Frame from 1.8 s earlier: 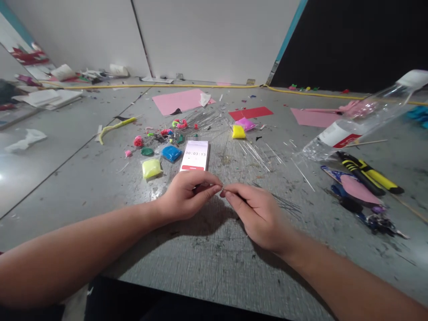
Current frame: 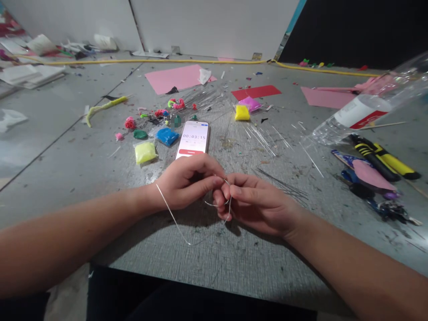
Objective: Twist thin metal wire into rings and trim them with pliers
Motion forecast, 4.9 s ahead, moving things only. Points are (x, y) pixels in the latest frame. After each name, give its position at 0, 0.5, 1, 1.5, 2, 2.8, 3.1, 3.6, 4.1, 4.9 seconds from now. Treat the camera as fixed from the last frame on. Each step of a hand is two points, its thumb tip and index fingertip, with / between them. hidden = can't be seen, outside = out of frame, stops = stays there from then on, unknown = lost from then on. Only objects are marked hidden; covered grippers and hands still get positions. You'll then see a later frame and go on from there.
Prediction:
thin silver metal wire: (221, 205) (211, 200) (216, 192) (223, 184) (217, 188) (218, 199) (218, 190) (213, 194) (219, 188) (218, 193)
left hand: (222, 182)/(224, 185) (219, 176)/(217, 179) (224, 193)/(208, 185) (224, 196)/(209, 189) (225, 201)/(202, 183) (226, 193)/(216, 190) (222, 177)/(216, 176) (217, 180)/(216, 183) (215, 175)/(216, 182) (212, 174)/(218, 176)
right hand: (229, 191)/(229, 199) (218, 184)/(224, 185) (224, 181)/(228, 183) (229, 186)/(233, 185) (225, 184)/(228, 191) (220, 188)/(239, 193) (230, 170)/(235, 181) (216, 184)/(222, 193) (224, 187)/(222, 195) (221, 180)/(223, 187)

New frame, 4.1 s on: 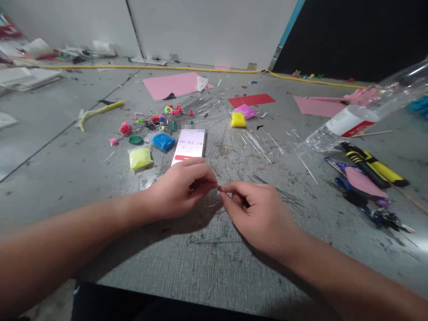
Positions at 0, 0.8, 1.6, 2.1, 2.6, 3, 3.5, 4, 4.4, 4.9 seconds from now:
thin silver metal wire: (215, 196) (215, 203) (213, 206) (207, 214) (209, 208) (213, 211) (214, 209) (214, 195) (217, 195) (219, 190)
left hand: (211, 183)/(212, 190) (208, 182)/(215, 184) (216, 196)/(207, 194) (213, 201)/(198, 198) (214, 194)/(198, 194) (222, 205)/(202, 196) (217, 206)/(205, 204) (215, 182)/(205, 186) (214, 185)/(201, 185) (213, 184)/(211, 187)
right hand: (221, 195)/(219, 203) (218, 190)/(219, 196) (206, 208)/(221, 201) (208, 215)/(217, 204) (218, 203)/(223, 201) (222, 207)/(224, 197) (224, 206)/(219, 198) (226, 179)/(229, 189) (230, 169)/(238, 190) (227, 175)/(231, 187)

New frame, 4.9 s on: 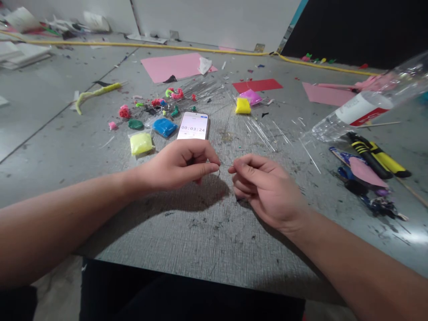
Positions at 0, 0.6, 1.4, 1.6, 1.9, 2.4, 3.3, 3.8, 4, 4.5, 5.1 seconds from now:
thin silver metal wire: (222, 175) (213, 187) (224, 186) (222, 193) (214, 194) (217, 195) (220, 185) (208, 183) (208, 183) (205, 191) (215, 184)
left hand: (215, 169)/(213, 171) (213, 181)/(212, 184) (215, 166)/(215, 170) (214, 166)/(213, 174) (211, 167)/(205, 178) (219, 179)/(221, 177) (224, 187)/(200, 182) (221, 173)/(201, 171) (222, 173)/(202, 170) (221, 186)/(202, 176) (222, 174)/(223, 167)
right hand: (231, 160)/(234, 172) (222, 180)/(222, 184) (224, 168)/(228, 179) (220, 172)/(216, 184) (218, 176)/(221, 189) (210, 183)/(222, 186) (219, 189)/(218, 185) (206, 195)/(214, 181) (211, 191)/(219, 185) (207, 200)/(220, 194) (227, 190)/(227, 189)

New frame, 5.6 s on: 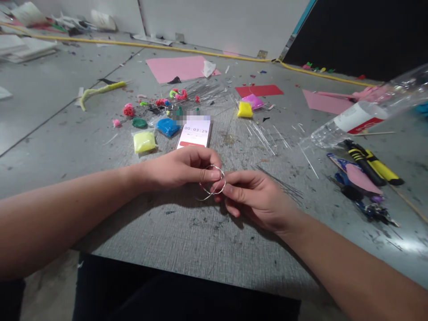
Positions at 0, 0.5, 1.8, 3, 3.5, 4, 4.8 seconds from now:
thin silver metal wire: (213, 182) (209, 184) (217, 191) (213, 190) (218, 188) (220, 176) (210, 193)
left hand: (228, 182)/(217, 180) (227, 184)/(217, 178) (229, 185)/(205, 176) (226, 173)/(213, 176) (223, 183)/(216, 185) (223, 170)/(214, 178) (220, 181)/(210, 181)
right hand: (221, 189)/(217, 187) (221, 187)/(220, 192) (233, 183)/(232, 176) (217, 192)/(224, 185) (224, 188)/(231, 188) (229, 179)/(219, 182) (212, 213)/(221, 220)

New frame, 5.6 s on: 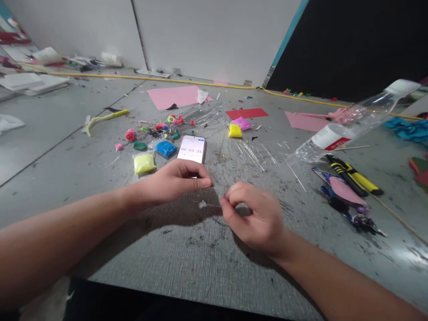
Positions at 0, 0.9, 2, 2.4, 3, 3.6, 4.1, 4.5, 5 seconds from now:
thin silver metal wire: (215, 201) (220, 181) (218, 195) (219, 202) (219, 195) (217, 198) (219, 193) (214, 194) (215, 194)
left hand: (213, 185)/(208, 190) (210, 182)/(202, 188) (212, 192)/(214, 196) (219, 205)/(208, 197) (220, 197)/(209, 195) (220, 208)/(207, 200) (218, 212)/(204, 201) (217, 209)/(199, 192) (223, 196)/(208, 197)
right hand: (224, 203)/(232, 214) (242, 182)/(236, 180) (230, 184)/(220, 192) (221, 199)/(218, 199) (223, 210)/(224, 201) (222, 194)/(220, 194) (222, 189)/(226, 194) (213, 199)/(220, 191) (217, 200)/(224, 202)

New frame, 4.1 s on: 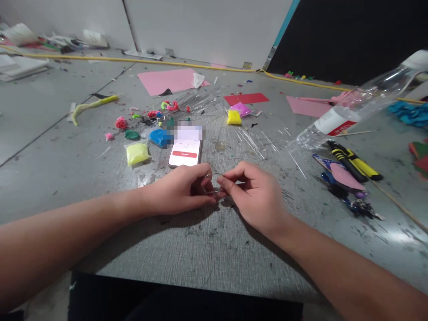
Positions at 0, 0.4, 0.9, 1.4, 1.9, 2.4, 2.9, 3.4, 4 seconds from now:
thin silver metal wire: (216, 183) (211, 184) (212, 184) (208, 198) (212, 192) (213, 191) (211, 192) (210, 192) (207, 200)
left hand: (215, 202)/(201, 192) (215, 199)/(195, 183) (220, 186)/(205, 188) (212, 195)/(205, 196) (218, 191)/(205, 191) (214, 185)/(205, 189) (213, 188)/(210, 184) (210, 184)/(210, 183) (213, 195)/(210, 202)
right hand: (219, 178)/(224, 184) (210, 189)/(217, 180) (214, 189)/(222, 191) (222, 208)/(223, 203) (228, 199)/(232, 196) (227, 197)/(234, 197) (220, 204)/(229, 196) (213, 206)/(222, 198) (207, 214)/(219, 198)

